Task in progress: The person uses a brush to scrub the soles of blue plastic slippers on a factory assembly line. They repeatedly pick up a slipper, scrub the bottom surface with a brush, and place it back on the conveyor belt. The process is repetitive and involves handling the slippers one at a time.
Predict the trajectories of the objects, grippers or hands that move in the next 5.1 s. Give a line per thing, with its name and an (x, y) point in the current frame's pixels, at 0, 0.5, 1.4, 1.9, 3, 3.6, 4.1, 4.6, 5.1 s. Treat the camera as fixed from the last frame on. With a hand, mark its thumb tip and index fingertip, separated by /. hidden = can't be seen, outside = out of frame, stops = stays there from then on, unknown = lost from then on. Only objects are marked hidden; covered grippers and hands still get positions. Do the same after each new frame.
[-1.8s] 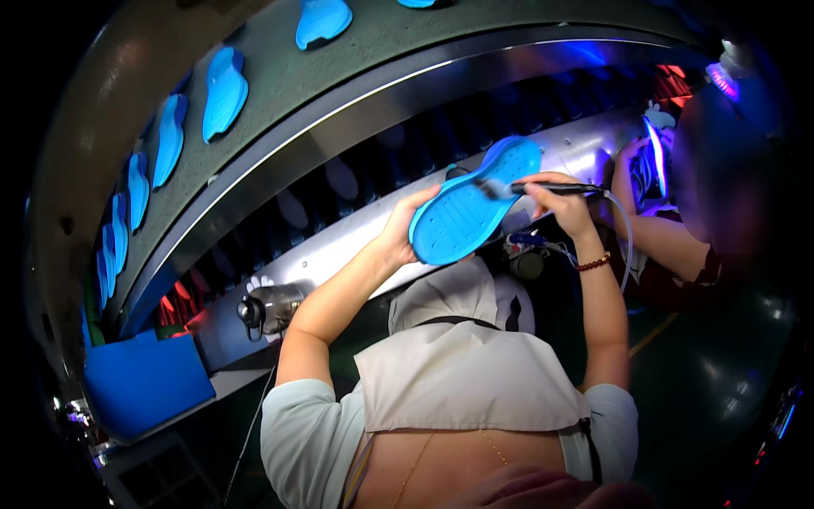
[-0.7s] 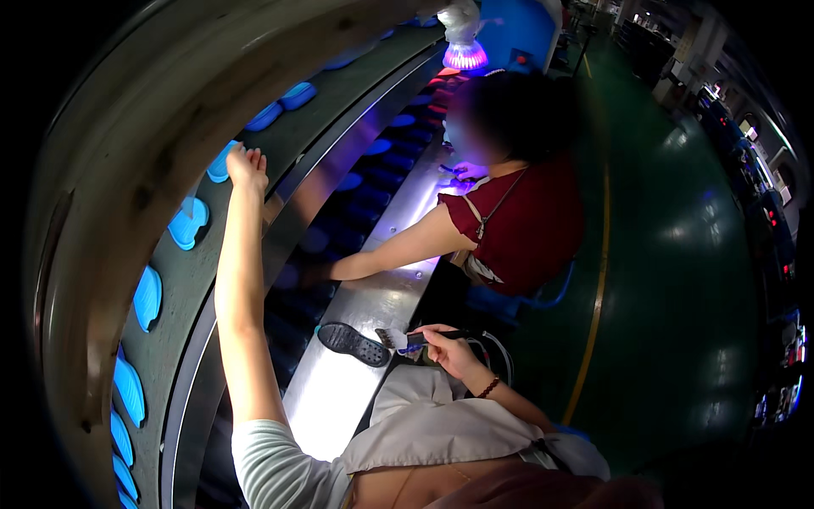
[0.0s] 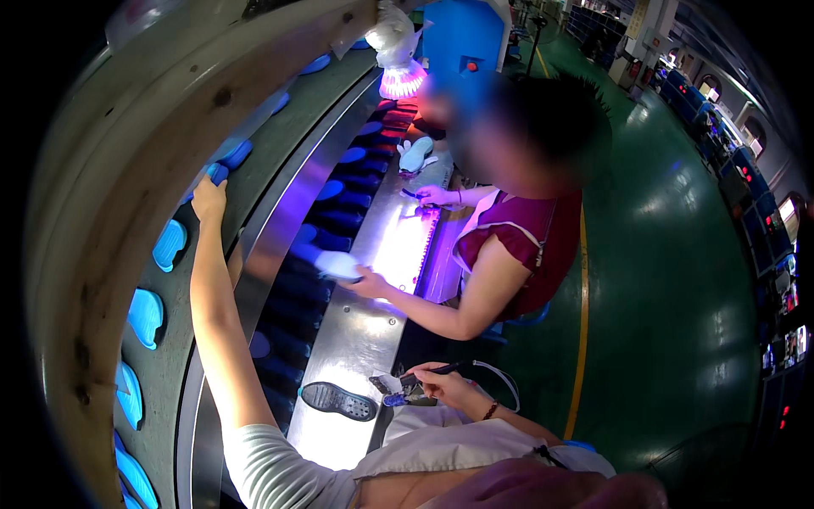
black-handled brush with hose: (412, 379) (403, 387) (371, 401) (275, 426) (325, 489) (344, 477) (321, 470) (350, 497) (344, 481)
blue slipper sole: (212, 174) (222, 181) (294, 469) (311, 470) (290, 469) (247, 482) (240, 467) (290, 452) (317, 469)
left hand: (222, 184)/(206, 177) (245, 204)/(228, 208) (290, 488)/(301, 443) (273, 482)/(301, 444) (250, 491)/(271, 440) outside/(227, 456) (240, 502)/(245, 451) (269, 486)/(284, 455) (288, 486)/(313, 465)
right hand: (417, 374)/(408, 375) (400, 382)/(391, 384) (368, 405)/(358, 397) (272, 431)/(265, 425) (322, 486)/(307, 484) (346, 481)/(328, 482) (328, 471)/(311, 466) (355, 499)/(338, 502) (354, 487)/(342, 488)

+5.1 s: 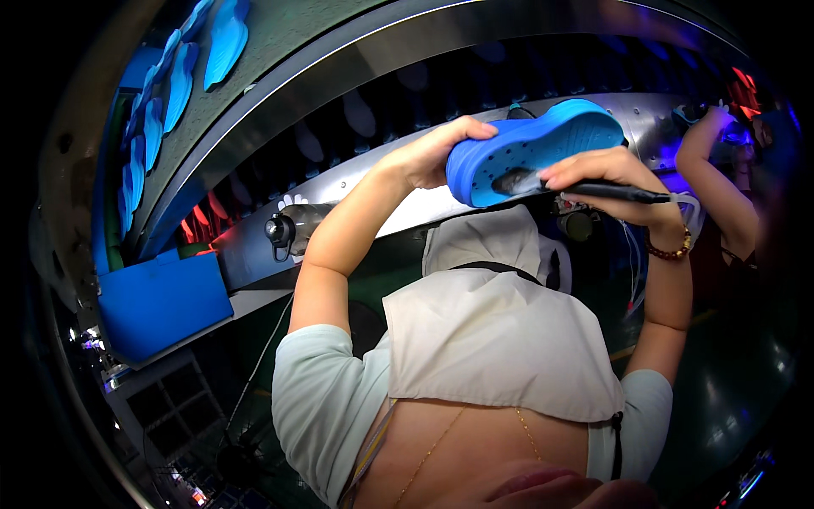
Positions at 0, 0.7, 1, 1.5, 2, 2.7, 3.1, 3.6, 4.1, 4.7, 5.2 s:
black-handled brush with hose: (575, 187) (585, 185) (564, 171) (569, 173) (575, 216) (567, 164) (566, 177) (575, 184) (605, 173) (575, 148) (583, 111)
blue slipper sole: (534, 153) (502, 142) (483, 144) (487, 131) (464, 100) (494, 68) (508, 53) (569, 111) (563, 141) (551, 124) (536, 124)
left hand: (493, 131)/(513, 149) (410, 118)/(446, 131) (416, 99)/(500, 97) (414, 93)/(504, 82) (374, 69)/(464, 38) (437, 92)/(469, 67) (438, 70)/(480, 48) (524, 79)/(545, 95) (537, 109)/(545, 129) (524, 106)/(536, 115) (518, 113)/(528, 115)
right hand: (572, 203)/(561, 190) (583, 198)/(576, 182) (565, 175)/(556, 157) (553, 202)/(546, 181) (566, 215)/(557, 195) (561, 180)/(554, 158) (567, 171)/(561, 150) (579, 190)/(566, 180) (604, 183)/(592, 171) (576, 142)/(566, 147) (576, 95)/(569, 109)

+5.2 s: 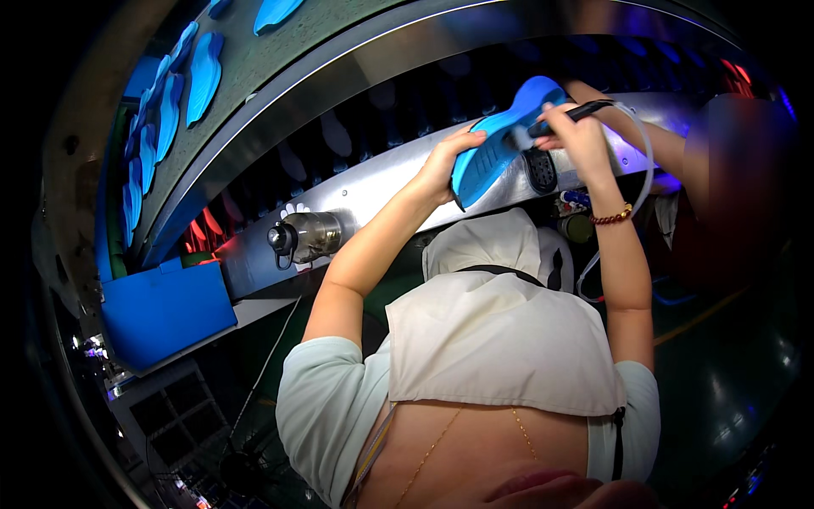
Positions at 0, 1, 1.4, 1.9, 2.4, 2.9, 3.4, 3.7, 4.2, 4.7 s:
black-handled brush with hose: (555, 123) (621, 204) (615, 213) (619, 210) (625, 213) (626, 203) (619, 196) (620, 173) (532, 123) (494, 193)
blue slipper sole: (502, 141) (542, 112) outside outside outside outside outside hidden hidden hidden
blue slipper sole: hidden hidden hidden outside outside hidden (623, 14) (577, 90) (498, 174) (448, 162)
left hand: (483, 132)/(498, 130) (490, 82)/(532, 98) outside outside outside outside (571, 35)/(562, 25) (505, 117)/(554, 113) (430, 148)/(518, 139) (401, 157)/(459, 133)
right hand: (546, 108)/(540, 121) (653, 221)/(632, 205) (647, 226)/(629, 217) (645, 212)/(628, 207) (648, 218)/(631, 211) (646, 208)/(630, 199) (622, 197)/(622, 189) (627, 179)/(626, 169) (540, 123)/(531, 112) (487, 196)/(484, 184)

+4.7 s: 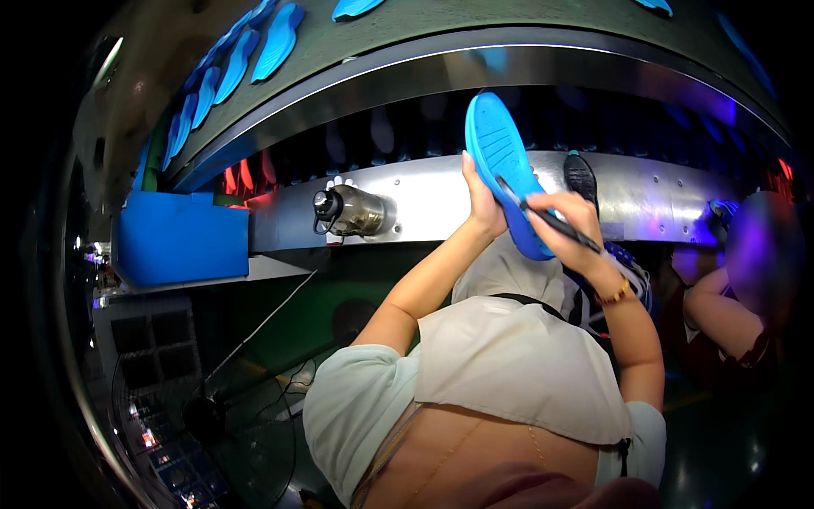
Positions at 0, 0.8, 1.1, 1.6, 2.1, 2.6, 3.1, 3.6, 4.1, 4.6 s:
black-handled brush with hose: (544, 214) (580, 221) (592, 235) (592, 246) (596, 216) (588, 254) (618, 243) (621, 240) (573, 197) (574, 234)
blue slipper sole: (507, 174) (531, 177) (511, 150) (493, 131) (515, 126) (600, 171) (583, 209) (549, 176) (537, 186) (526, 165)
left hand: (464, 158)/(523, 153) (463, 148)/(548, 148) (438, 137)/(538, 126) (409, 118)/(509, 86) (443, 116)/(531, 94) (546, 154)/(578, 164) (556, 174)/(564, 201) (494, 132)/(517, 157) (489, 131)/(552, 145) (460, 121)/(537, 118)
right hand: (537, 215)/(537, 203) (571, 224)/(564, 212) (585, 237)/(579, 223) (591, 253)/(587, 236) (604, 220)/(599, 206) (586, 263)/(579, 247) (618, 260)/(612, 245) (618, 248)/(614, 233) (568, 200)/(566, 189) (568, 238)/(559, 222)

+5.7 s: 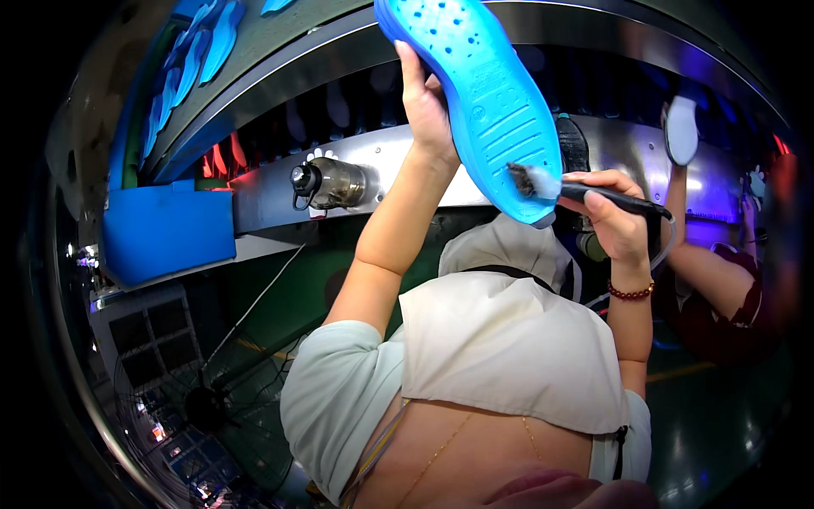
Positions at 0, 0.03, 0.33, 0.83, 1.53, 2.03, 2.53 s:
black-handled brush with hose: (579, 192) (583, 186) (565, 199) (586, 182) (598, 218) (611, 178) (574, 180)
blue slipper sole: (483, 99) (485, 98) (517, 84) (535, 76) (572, 172) (561, 149) (535, 144)
left hand: (390, 55)/(481, 42) (397, 63)/(486, 48) (462, 93)/(503, 73) (467, 75)/(505, 56) (559, 137)/(563, 158) (526, 117)/(549, 132) (513, 124)/(536, 140)
right hand: (585, 203)/(576, 184) (589, 196)/(580, 177) (572, 195)/(565, 177) (579, 191)/(569, 174) (599, 224)/(590, 213) (612, 187)/(599, 168) (573, 176)/(570, 168)

